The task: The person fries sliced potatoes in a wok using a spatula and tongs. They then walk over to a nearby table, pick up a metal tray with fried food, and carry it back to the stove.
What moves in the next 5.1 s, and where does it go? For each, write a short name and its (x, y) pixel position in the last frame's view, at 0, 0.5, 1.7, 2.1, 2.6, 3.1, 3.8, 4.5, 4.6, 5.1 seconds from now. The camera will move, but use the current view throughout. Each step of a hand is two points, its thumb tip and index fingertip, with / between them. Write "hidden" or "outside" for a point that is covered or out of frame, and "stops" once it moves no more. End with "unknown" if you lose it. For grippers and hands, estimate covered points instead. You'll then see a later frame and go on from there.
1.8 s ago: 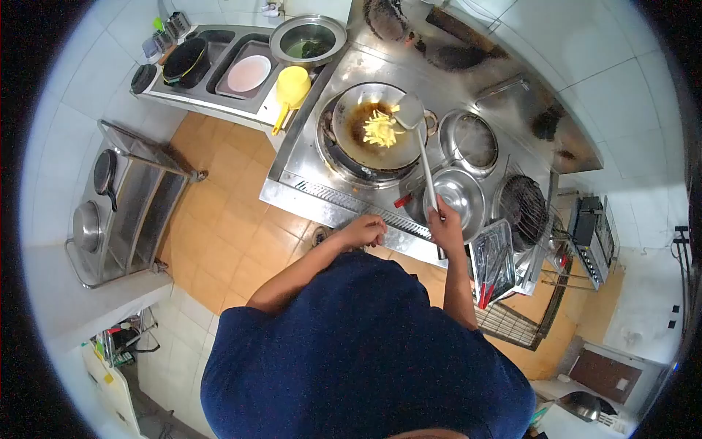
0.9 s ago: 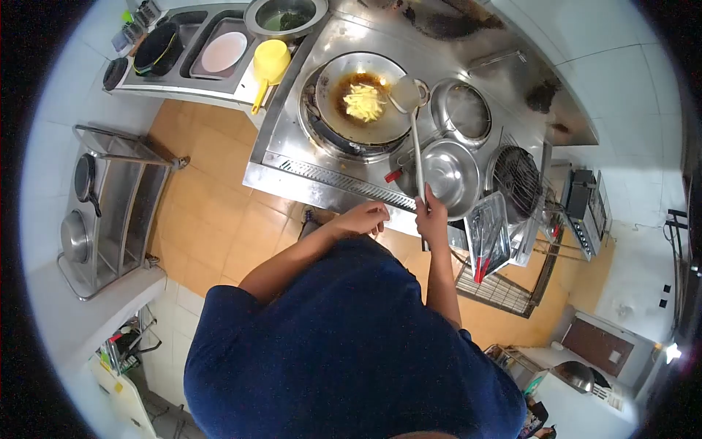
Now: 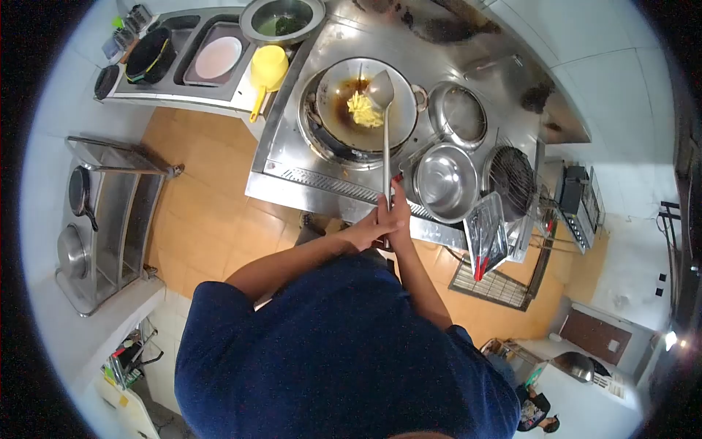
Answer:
long metal spatula: (387, 151) (386, 165) (381, 164) (380, 158) (387, 159) (392, 167) (385, 184) (412, 177) (415, 174) (405, 179)
sliced potatoes: (364, 109) (357, 108) (346, 108) (345, 111) (363, 116) (384, 120) (404, 118) (404, 135) (404, 134) (394, 134)
left hand: (405, 224)/(393, 210) (404, 232)/(388, 220) (404, 218)/(397, 236) (395, 220)/(395, 225) (405, 249)/(394, 208) (392, 241)/(388, 208) (398, 243)/(392, 231) (426, 223)/(422, 225) (424, 223)/(420, 224) (415, 231)/(414, 237)
right hand: (382, 195)/(395, 181) (381, 204)/(385, 197) (380, 205)/(380, 195) (378, 207)/(384, 194) (394, 200)/(385, 199) (394, 208)/(386, 204) (378, 226)/(375, 230) (401, 211)/(390, 208) (406, 221)/(391, 215) (398, 225)/(393, 219)

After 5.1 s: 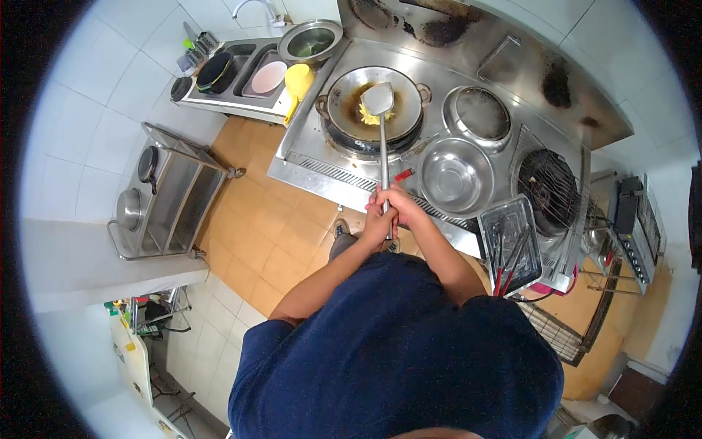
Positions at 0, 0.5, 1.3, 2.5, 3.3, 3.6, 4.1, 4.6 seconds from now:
long metal spatula: (384, 154) (381, 159) (380, 153) (379, 146) (389, 137) (410, 137) (370, 141) (397, 144)
sliced potatoes: (372, 113) (370, 112) (368, 111) (374, 113) (365, 110) (367, 106) (339, 102) (365, 103)
left hand: (396, 209)/(395, 215) (395, 207)/(395, 208) (386, 181)/(391, 192) (385, 171)/(392, 178) (406, 191)/(404, 207) (396, 198)/(393, 208) (372, 189)/(375, 199) (366, 188)/(367, 197)
right hand: (380, 201)/(377, 196) (373, 190)/(375, 196) (374, 163)/(374, 177) (372, 157)/(376, 170) (386, 156)/(391, 164) (411, 158)/(413, 173) (373, 165)/(371, 176) (392, 166)/(393, 182)

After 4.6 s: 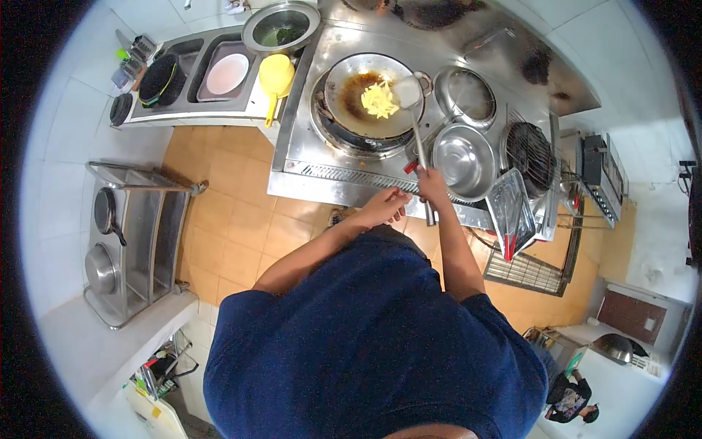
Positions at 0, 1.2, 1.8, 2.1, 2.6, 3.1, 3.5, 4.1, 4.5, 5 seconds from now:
long metal spatula: (419, 143) (410, 141) (412, 136) (436, 133) (406, 139) (427, 131) (422, 138) (404, 146) (423, 133) (411, 138)
sliced potatoes: (378, 100) (372, 101) (367, 101) (382, 97) (360, 105) (386, 99) (373, 103) (360, 103) (375, 100) (361, 103)
left hand: (409, 196)/(406, 203) (430, 180)/(428, 198) (429, 182)/(428, 198) (429, 189)/(424, 199) (428, 189)/(429, 200) (427, 191)/(424, 202) stops
right hand: (419, 166)/(419, 180) (420, 167)/(417, 178) (426, 164)/(426, 176) (440, 159)/(444, 167) (421, 166)/(416, 176) (443, 168)/(446, 171) (433, 168)/(437, 176) (418, 168)/(413, 176) (431, 162)/(433, 169) (424, 166)/(420, 176)

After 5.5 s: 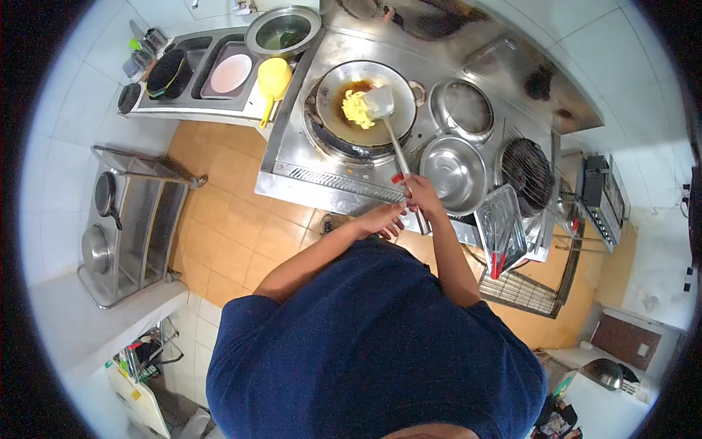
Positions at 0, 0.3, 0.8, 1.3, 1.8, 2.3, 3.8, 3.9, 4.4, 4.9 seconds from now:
long metal spatula: (397, 149) (413, 147) (391, 150) (400, 152) (401, 150) (399, 147) (408, 145) (408, 149) (396, 147) (391, 139)
left hand: (404, 204)/(405, 216) (404, 205)/(406, 217) (405, 206)/(405, 219) (404, 206)/(405, 217) (404, 206)/(405, 216) (403, 205)/(404, 215) (403, 204)/(403, 214) (402, 204)/(403, 213) (407, 203)/(408, 211) (403, 204)/(399, 201)
right hand: (408, 175)/(402, 185) (413, 174)/(414, 182) (403, 179)/(402, 189) (411, 175)/(407, 188) (411, 173)/(406, 186) (409, 174)/(406, 187) (411, 172)/(408, 182) (410, 175)/(409, 184) (400, 172)/(398, 182) (393, 166)/(391, 175)

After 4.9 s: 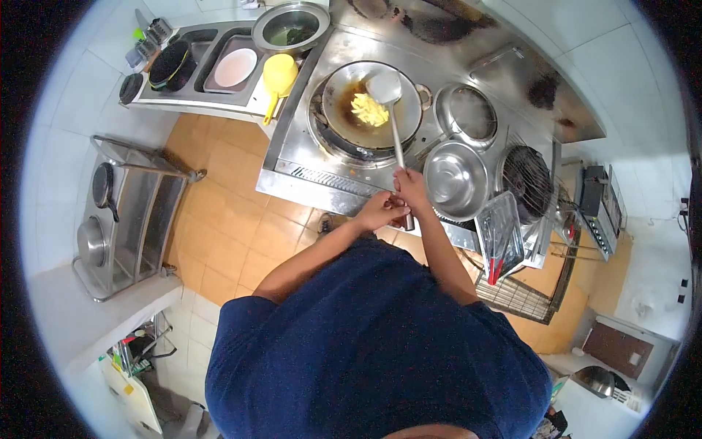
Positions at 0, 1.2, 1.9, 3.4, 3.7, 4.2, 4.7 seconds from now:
long metal spatula: (397, 143) (411, 159) (405, 154) (519, 227) (517, 232) (524, 225) (467, 196)
red-handled tongs: (498, 254) (498, 254) (498, 254) (511, 245) (510, 246) (492, 261) (403, 229)
left hand: (406, 208)/(402, 205) (411, 223)/(412, 218) (410, 223)/(412, 222) (502, 272)/(495, 258) (500, 272)/(491, 262) (487, 271)/(483, 269) (399, 251)/(399, 245)
right hand: (398, 169)/(395, 178) (410, 185)/(408, 193) (410, 185)/(410, 195) (517, 255)/(513, 264) (515, 259)/(511, 267) (523, 259)/(516, 263) (467, 226)/(464, 238)

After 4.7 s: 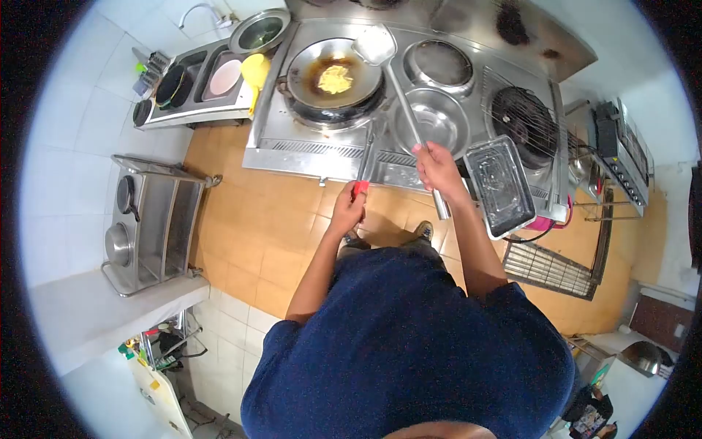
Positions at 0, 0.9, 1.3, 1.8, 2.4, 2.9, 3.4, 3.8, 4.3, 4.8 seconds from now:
long metal spatula: (407, 113) (383, 79) (385, 86) (373, 82) (368, 95) (357, 94) (372, 95) (368, 96) (358, 98) (357, 96)
red-handled tongs: (363, 170) (314, 92) (313, 86) (308, 85) (286, 80) (293, 86) (298, 83) (296, 83) (297, 86) (304, 77)
sliced potatoes: (335, 79) (335, 79) (334, 74) (330, 71) (321, 68) (317, 68) (325, 67) (323, 67) (315, 70) (316, 67)
left hand: (364, 195)/(366, 189) (315, 121)/(300, 116) (315, 113)/(304, 110) (314, 106)/(304, 101) (290, 104)/(285, 107) (296, 107)/(290, 111) (300, 107)/(293, 112) (299, 105)/(292, 109) (301, 107)/(291, 103) (304, 98)/(300, 105)
right hand: (418, 146)/(421, 162) (392, 107)/(399, 115) (391, 116)/(396, 124) (374, 113)/(378, 123) (366, 122)/(376, 129) (364, 127)/(366, 131) (376, 126)/(382, 134) (370, 127)/(377, 135) (362, 129)/(366, 137) (362, 129)/(366, 136)

